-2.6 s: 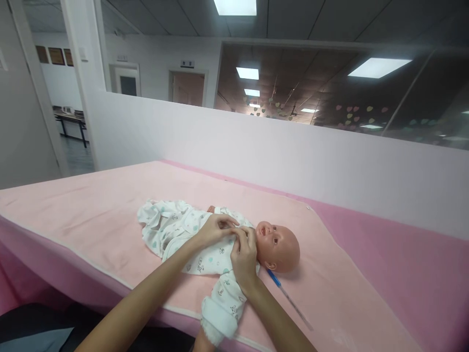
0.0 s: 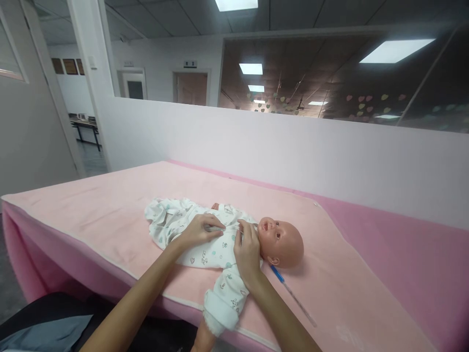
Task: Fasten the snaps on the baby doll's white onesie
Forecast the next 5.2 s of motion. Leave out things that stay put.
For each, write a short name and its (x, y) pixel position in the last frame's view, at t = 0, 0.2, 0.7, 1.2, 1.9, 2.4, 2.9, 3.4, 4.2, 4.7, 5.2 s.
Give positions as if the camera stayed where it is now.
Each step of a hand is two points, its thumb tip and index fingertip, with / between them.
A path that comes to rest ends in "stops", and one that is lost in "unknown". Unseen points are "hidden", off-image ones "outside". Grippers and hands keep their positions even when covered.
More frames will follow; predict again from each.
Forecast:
left hand: (222, 232)/(226, 229) (223, 231)/(225, 227) (222, 231)/(222, 226) (222, 230)/(225, 229) (221, 226)/(221, 227) (217, 231)/(220, 229) (218, 233)/(221, 229) (220, 234)/(221, 231) (221, 226)/(222, 226) (220, 227)/(221, 222) (204, 227)/(206, 228)
right hand: (240, 229)/(236, 220) (240, 229)/(235, 221) (241, 231)/(234, 224) (243, 235)/(230, 228) (241, 236)/(230, 232) (239, 237)/(229, 235) (239, 237)/(229, 236) (241, 237)/(230, 229) (220, 235)/(219, 231) (221, 232)/(223, 231) (224, 236)/(222, 241)

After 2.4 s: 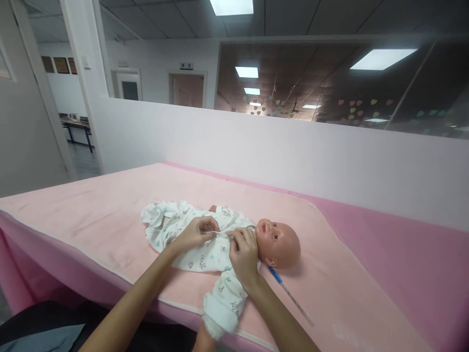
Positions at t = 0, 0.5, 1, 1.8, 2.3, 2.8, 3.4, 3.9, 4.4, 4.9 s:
left hand: (216, 234)/(218, 231) (216, 235)/(219, 232) (218, 236)/(219, 234) (219, 229)/(220, 228) (218, 230)/(219, 225) (202, 230)/(205, 230) (200, 234)/(202, 234) (200, 230)/(199, 233) (201, 233)/(205, 230) (201, 231)/(202, 233)
right hand: (237, 239)/(227, 237) (237, 239)/(228, 238) (240, 239)/(228, 231) (218, 237)/(218, 233) (220, 234)/(221, 233) (222, 239)/(220, 243) stops

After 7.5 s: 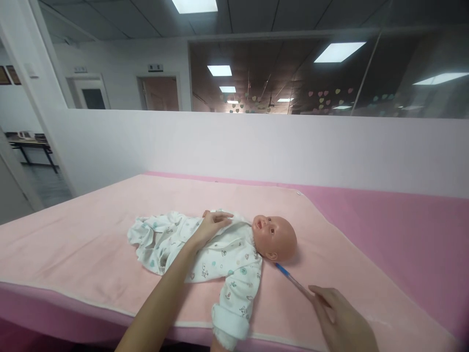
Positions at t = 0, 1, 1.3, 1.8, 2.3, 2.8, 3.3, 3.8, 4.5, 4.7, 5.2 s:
left hand: (232, 221)/(233, 216) (236, 207)/(233, 210) (237, 220)/(228, 223) (236, 220)/(228, 222) (234, 220)/(229, 220) (235, 221)/(229, 218) (235, 221)/(229, 218) (235, 221)/(229, 217) (240, 227)/(241, 226) (231, 213)/(233, 212) (230, 212)/(233, 212)
right hand: (317, 291)/(311, 289) (228, 225)/(230, 223) (266, 213)/(259, 214) (282, 214)/(276, 212) (283, 215)/(277, 213) (283, 215)/(278, 210) (283, 215)/(278, 210) (283, 216)/(275, 220) (274, 224)/(271, 225) (244, 230)/(244, 235) (246, 223)/(240, 226)

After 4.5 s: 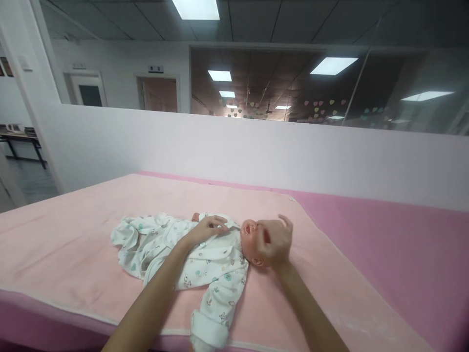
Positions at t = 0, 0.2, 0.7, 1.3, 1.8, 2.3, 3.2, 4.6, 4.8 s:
clear stick with blue cap: hidden hidden hidden (236, 216) (267, 256) (261, 293) hidden hidden hidden
left hand: (228, 230)/(229, 229) (220, 215)/(222, 215) (219, 214)/(223, 214) (210, 216)/(213, 212) (222, 219)/(225, 222) (228, 234)/(228, 234) (226, 233)/(228, 234) stops
right hand: (261, 227)/(258, 229) (231, 233)/(232, 238) (234, 226)/(228, 229) (252, 214)/(251, 214) (291, 266)/(293, 263) (267, 310)/(263, 316) (230, 242)/(226, 242) (228, 240)/(225, 239) (228, 240)/(225, 237)

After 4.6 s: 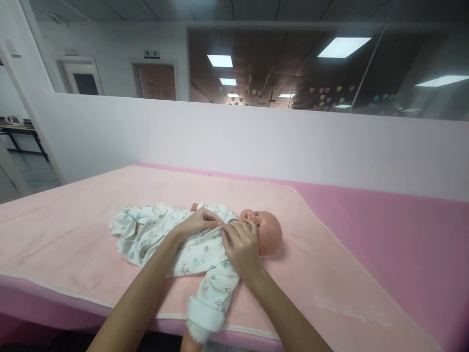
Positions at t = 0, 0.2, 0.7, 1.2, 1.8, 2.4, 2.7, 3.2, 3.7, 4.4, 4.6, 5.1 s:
left hand: (223, 224)/(225, 227) (222, 225)/(225, 227) (220, 226)/(224, 227) (222, 224)/(224, 226) (218, 216)/(223, 220) (201, 238)/(204, 230) (201, 237)/(206, 230) (201, 237)/(205, 230) (201, 237)/(207, 231) (200, 240)/(206, 231) (201, 239)/(207, 231) (201, 235)/(205, 232)
right hand: (225, 230)/(223, 229) (225, 230)/(222, 227) (225, 228)/(222, 228) (228, 229)/(222, 231) (229, 230)/(222, 228) (205, 233)/(203, 232) stops

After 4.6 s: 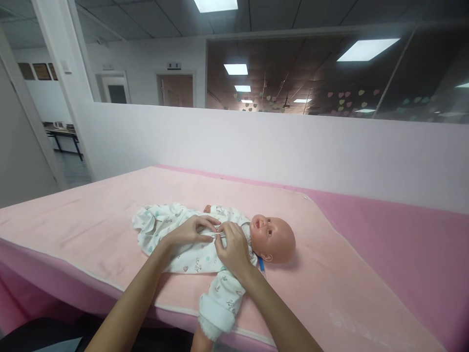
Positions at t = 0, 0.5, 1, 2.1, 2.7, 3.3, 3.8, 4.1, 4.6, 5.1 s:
left hand: (213, 240)/(219, 233) (213, 237)/(217, 234) (213, 236)/(217, 228) (210, 235)/(218, 226) (212, 236)/(215, 230) (213, 232)/(214, 231) (196, 243)/(201, 231) (192, 239)/(194, 230) (192, 237)/(196, 232) (190, 235)/(194, 230)
right hand: (220, 234)/(219, 234) (219, 234)/(217, 233) (219, 233)/(216, 228) (218, 233)/(215, 227) (217, 233)/(215, 229) (219, 233)/(216, 231) (219, 234)/(211, 231) (195, 236)/(197, 236) (197, 233)/(199, 236) (198, 232)/(200, 234)

